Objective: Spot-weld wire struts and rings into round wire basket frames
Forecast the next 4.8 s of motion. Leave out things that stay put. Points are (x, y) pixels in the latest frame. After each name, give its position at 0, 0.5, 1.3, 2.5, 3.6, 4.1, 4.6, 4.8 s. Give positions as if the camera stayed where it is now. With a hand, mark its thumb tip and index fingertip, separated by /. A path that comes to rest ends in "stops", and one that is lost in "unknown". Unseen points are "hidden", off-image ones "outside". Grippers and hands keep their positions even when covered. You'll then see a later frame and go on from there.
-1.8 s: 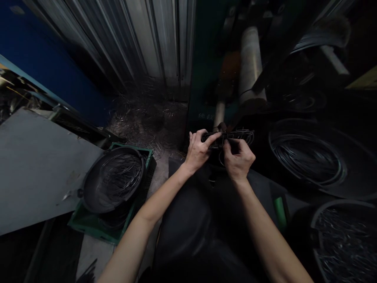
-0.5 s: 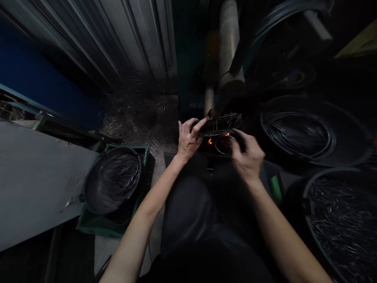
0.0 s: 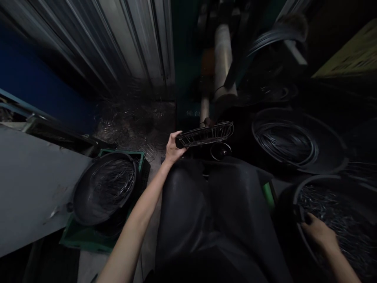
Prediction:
round wire basket frame: (205, 135) (209, 154) (212, 149) (212, 133) (207, 134) (206, 143) (214, 146) (215, 148)
left hand: (189, 144)/(181, 131) (188, 163)/(190, 143) (195, 157)/(207, 141) (197, 140)/(204, 128) (193, 146)/(181, 129) (184, 154)/(186, 136) (191, 156)/(194, 136) (195, 155)/(204, 137)

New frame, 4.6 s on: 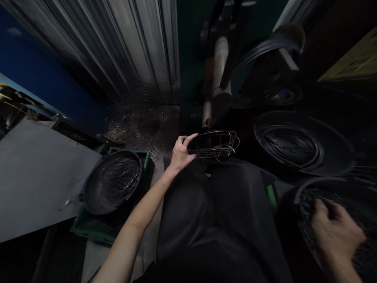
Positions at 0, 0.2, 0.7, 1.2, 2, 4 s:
round wire basket frame: (213, 145) (213, 146) (211, 144) (210, 136) (211, 131) (206, 154)
left hand: (192, 154)/(195, 135) (196, 153)/(204, 136) (197, 150)/(207, 136) (196, 147)/(205, 132) (198, 140)/(205, 127) (195, 159)/(193, 141)

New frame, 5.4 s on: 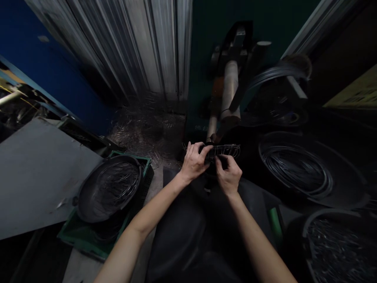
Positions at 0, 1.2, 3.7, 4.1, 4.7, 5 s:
round wire basket frame: (214, 152) (214, 148) (189, 168) (189, 168) (196, 168) (210, 165)
left hand: (207, 160)/(211, 146) (207, 156)/(211, 144) (176, 180)/(169, 159) (176, 176)/(171, 156) (186, 173)/(183, 154) (200, 168)/(203, 154)

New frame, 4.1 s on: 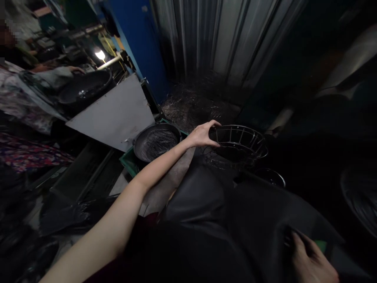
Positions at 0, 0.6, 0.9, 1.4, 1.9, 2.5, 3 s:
round wire basket frame: (236, 144) (243, 147) (260, 150) (266, 144) (274, 140) (275, 137) (276, 135)
left hand: (219, 146)/(221, 128) (229, 147)/(234, 130) (247, 150)/(257, 136) (254, 149)/(265, 138) (263, 145)/(267, 137) (264, 143)/(266, 137) (264, 141)/(267, 134)

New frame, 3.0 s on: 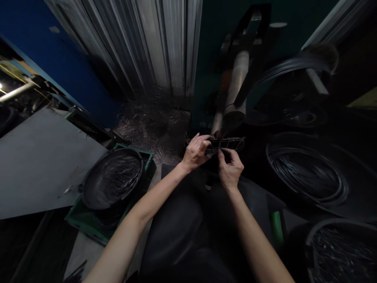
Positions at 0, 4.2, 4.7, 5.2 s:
round wire basket frame: (217, 145) (180, 166) (189, 181) (201, 160)
left hand: (211, 151)/(210, 146) (183, 178)/(173, 157) (192, 178)/(187, 157) (205, 170)/(202, 150)

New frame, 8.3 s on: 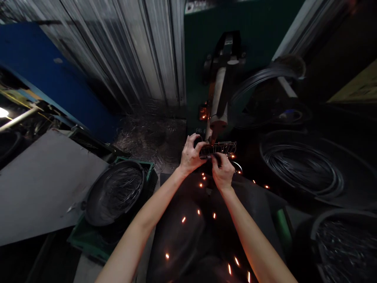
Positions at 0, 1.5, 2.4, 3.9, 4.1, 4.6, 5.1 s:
round wire basket frame: (213, 149) (207, 173) (206, 174) (178, 196) stops
left hand: (207, 156)/(206, 144) (202, 180)/(197, 167) (203, 181)/(198, 168) (138, 210)/(130, 199) (136, 209)/(140, 197) (147, 205)/(149, 202) (142, 209)/(142, 197)
right hand: (213, 156)/(212, 155) (208, 179)/(208, 178) (207, 180)/(209, 182) (191, 179)/(193, 177) (190, 179)/(193, 177) (192, 178)/(194, 176) (199, 182)/(200, 179)

